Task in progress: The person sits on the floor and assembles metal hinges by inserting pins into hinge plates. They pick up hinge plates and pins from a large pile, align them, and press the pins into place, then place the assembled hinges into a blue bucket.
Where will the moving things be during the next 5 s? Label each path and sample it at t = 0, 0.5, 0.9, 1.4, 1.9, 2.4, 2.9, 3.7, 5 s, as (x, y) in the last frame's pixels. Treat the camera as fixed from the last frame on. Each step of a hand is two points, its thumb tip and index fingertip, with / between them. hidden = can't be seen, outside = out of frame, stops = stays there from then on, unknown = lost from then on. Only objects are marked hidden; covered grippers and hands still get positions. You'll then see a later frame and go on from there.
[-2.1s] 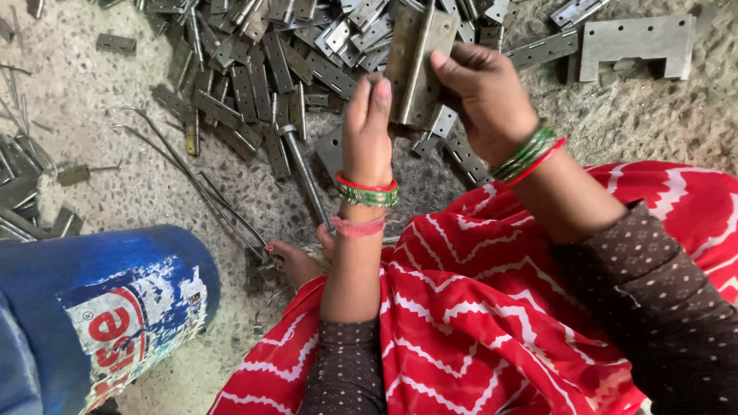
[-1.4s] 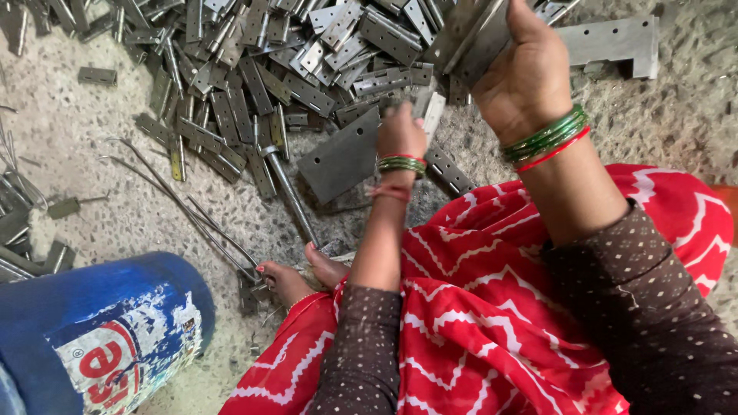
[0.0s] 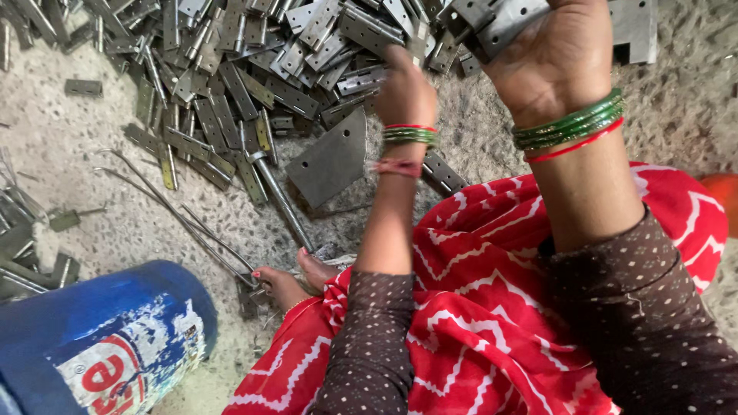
stack of metal hinges: (494, 21) (557, 24) (611, 27) (584, 18) (472, 52) (406, 116) (391, 115) (389, 125) (381, 129)
grey steel hinge: hidden (491, 56) (516, 47) (431, 91) (353, 132) (340, 117) (356, 133) (354, 128) (340, 138)
left hand: (410, 56)/(402, 54) (433, 12)/outside (491, 52)/(495, 42) (468, 49)/(477, 33) (352, 153)/(341, 124) (351, 141)/(330, 119) (375, 151)/(345, 110) (353, 150)/(340, 120) (322, 146)/(326, 141)

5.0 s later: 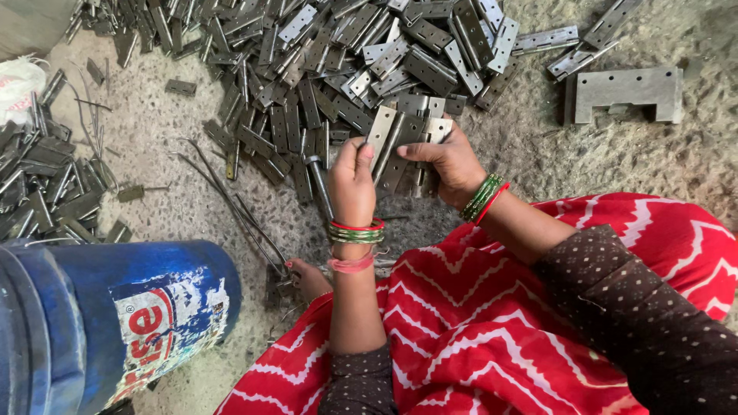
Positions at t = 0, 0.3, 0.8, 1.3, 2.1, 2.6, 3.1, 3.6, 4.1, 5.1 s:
stack of metal hinges: (420, 144) (416, 148) (470, 98) (488, 100) (459, 85) (497, 57) (488, 68) (482, 86) (477, 88) (454, 113)
dark steel hinge: (466, 198) (466, 198) (466, 198) (484, 214) (441, 66) hidden hidden hidden hidden hidden
tarnished steel hinge: hidden hidden hidden hidden hidden (385, 38) (378, 69) (394, 152) (396, 160) (370, 127)
left hand: (367, 150)/(371, 148) (365, 143)/(366, 142) (414, 153)/(418, 138) (479, 207)/(485, 204) (385, 40)/(378, 27) (391, 49)/(386, 38) (368, 90)/(365, 70) (388, 171)/(381, 145) (385, 175)/(391, 154) (376, 145)/(357, 124)
right hand: (403, 154)/(410, 119) (401, 154)/(405, 119) (486, 71)/(470, 72) (517, 59)/(508, 59) (515, 45)/(472, 48) (526, 22)/(508, 17) (516, 31)/(496, 28) (506, 51)/(491, 52) (501, 54)/(486, 55) (465, 78)/(453, 88)

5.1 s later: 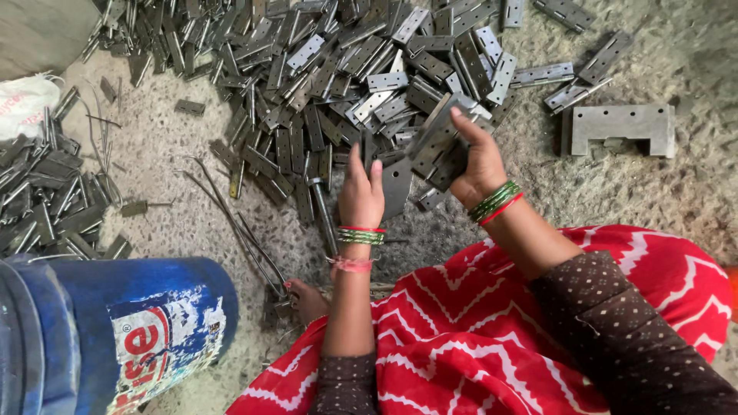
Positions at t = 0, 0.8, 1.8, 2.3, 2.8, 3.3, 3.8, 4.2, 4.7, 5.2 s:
stack of metal hinges: (444, 141) (434, 152) (423, 148) (596, 59) (567, 60) (590, 59) (624, 62) (602, 80) (573, 98) (559, 99)
tarnished steel hinge: (368, 150) (411, 140) (404, 135) hidden hidden hidden hidden hidden hidden hidden
dark steel hinge: (470, 65) (470, 65) (470, 65) (486, 70) (473, 32) (599, 31) hidden hidden hidden hidden
steel hinge with protruding pin: hidden hidden hidden hidden hidden hidden (451, 95) (427, 105) (394, 182) (396, 121)
left hand: (373, 166)/(355, 147) (411, 156)/(405, 139) (375, 127)/(374, 126) (476, 74)/(489, 65) (447, 21)/(439, 16) (480, 10)/(484, 2) (453, 109)/(454, 91) (397, 123)/(405, 108) (387, 192)/(385, 182) (400, 141)/(385, 125)
right hand: (453, 109)/(444, 117) (419, 141)/(418, 133) (461, 117)/(422, 116) (656, 17)/(630, 6) (646, 17)/(601, 5) (647, 21)/(623, 12) (688, 17)/(669, 10) (652, 40)/(640, 36) (616, 58)/(596, 55) (598, 62)/(574, 59)

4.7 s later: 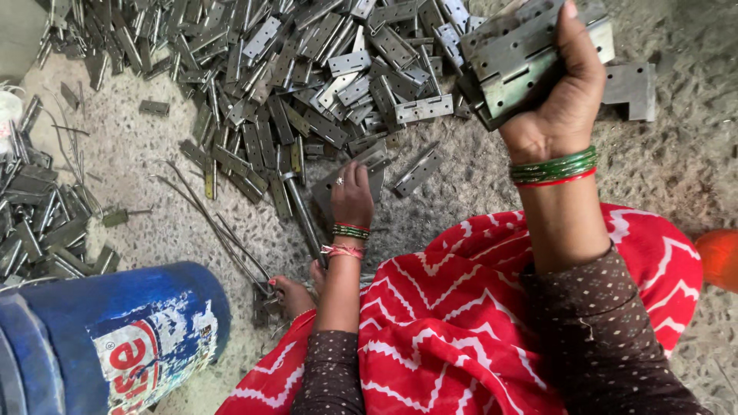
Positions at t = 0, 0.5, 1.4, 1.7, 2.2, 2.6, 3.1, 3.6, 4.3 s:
stack of metal hinges: (530, 60) (515, 62) (539, 38) (534, 37) (522, 41) (497, 71) (537, 43) (527, 46) (515, 66)
steel hinge with protruding pin: (369, 164) (356, 102) (545, 32) hidden hidden hidden hidden hidden hidden
grey steel hinge: hidden hidden (414, 59) (419, 55) (398, 47) (450, 37) (572, 13) hidden hidden
grey steel hinge: hidden hidden hidden hidden hidden hidden (397, 84) (370, 94) (367, 165)
left hand: (363, 175)/(359, 165) (362, 123)/(346, 107) (405, 71)/(420, 70) (418, 65)/(427, 69) (389, 36)/(380, 28) unknown
right hand: (572, 8)/(552, 7) (551, 16)/(528, 14) outside outside outside (607, 28)/outside (569, 3)/outside (555, 9)/outside (538, 29)/(517, 21)

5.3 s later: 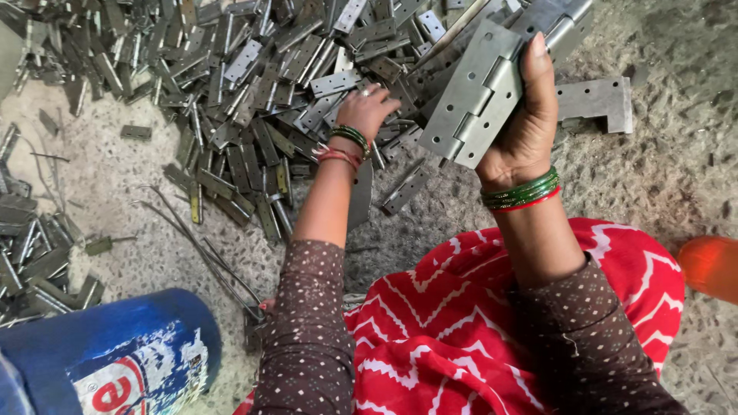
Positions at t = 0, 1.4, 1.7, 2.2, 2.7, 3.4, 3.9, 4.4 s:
stack of metal hinges: (490, 81) (487, 89) (480, 109) (468, 97) (469, 91) (476, 102) (466, 113) (438, 143)
grey steel hinge: (381, 106) (344, 164) (410, 92) (442, 86) hidden hidden hidden hidden
grey steel hinge: hidden hidden hidden (345, 115) (324, 129) (356, 193) (333, 153) (422, 144)
left hand: (382, 109)/(395, 103) (344, 179)/(333, 162) (385, 100)/(361, 43) (350, 122)/(346, 114) (312, 155)/(311, 136) (359, 202)/(357, 195) (337, 173)/(313, 154) (414, 151)/(381, 113)
right hand: (542, 45)/(507, 38) (543, 51)/(497, 43) (548, 70)/(477, 49) (540, 60)/(485, 44) (540, 55)/(484, 38) (547, 65)/(486, 46) (531, 76)/(481, 63) (485, 99)/(432, 95)

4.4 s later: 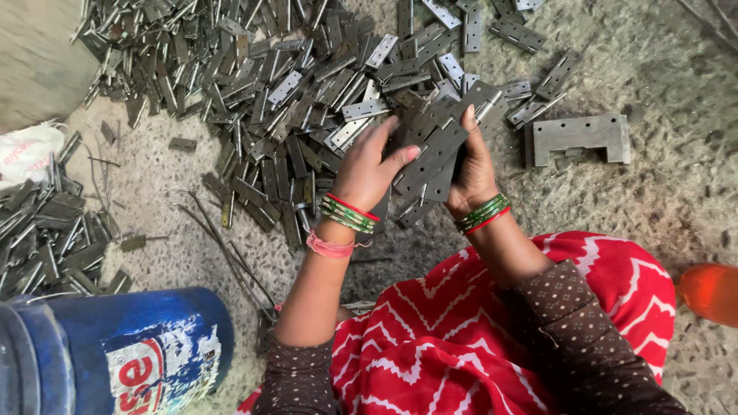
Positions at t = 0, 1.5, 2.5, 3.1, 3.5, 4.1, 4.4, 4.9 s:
stack of metal hinges: (438, 144) (431, 155) (386, 190) (344, 204) (348, 198) stops
long steel bolt: (306, 224) (306, 224) (306, 224) (306, 224) (306, 224) (313, 226) (307, 224) (318, 199)
left hand: (417, 149)/(393, 117) (366, 161)/(349, 139) (389, 210)/(352, 170) (350, 222)/(314, 196) (353, 221)/(320, 192) (321, 237)/(316, 231) (321, 232)/(307, 228) (331, 228)/(311, 199)
right hand: (476, 108)/(436, 105) (437, 132)/(419, 132) (381, 192)/(377, 177) (343, 226)/(343, 182) stops

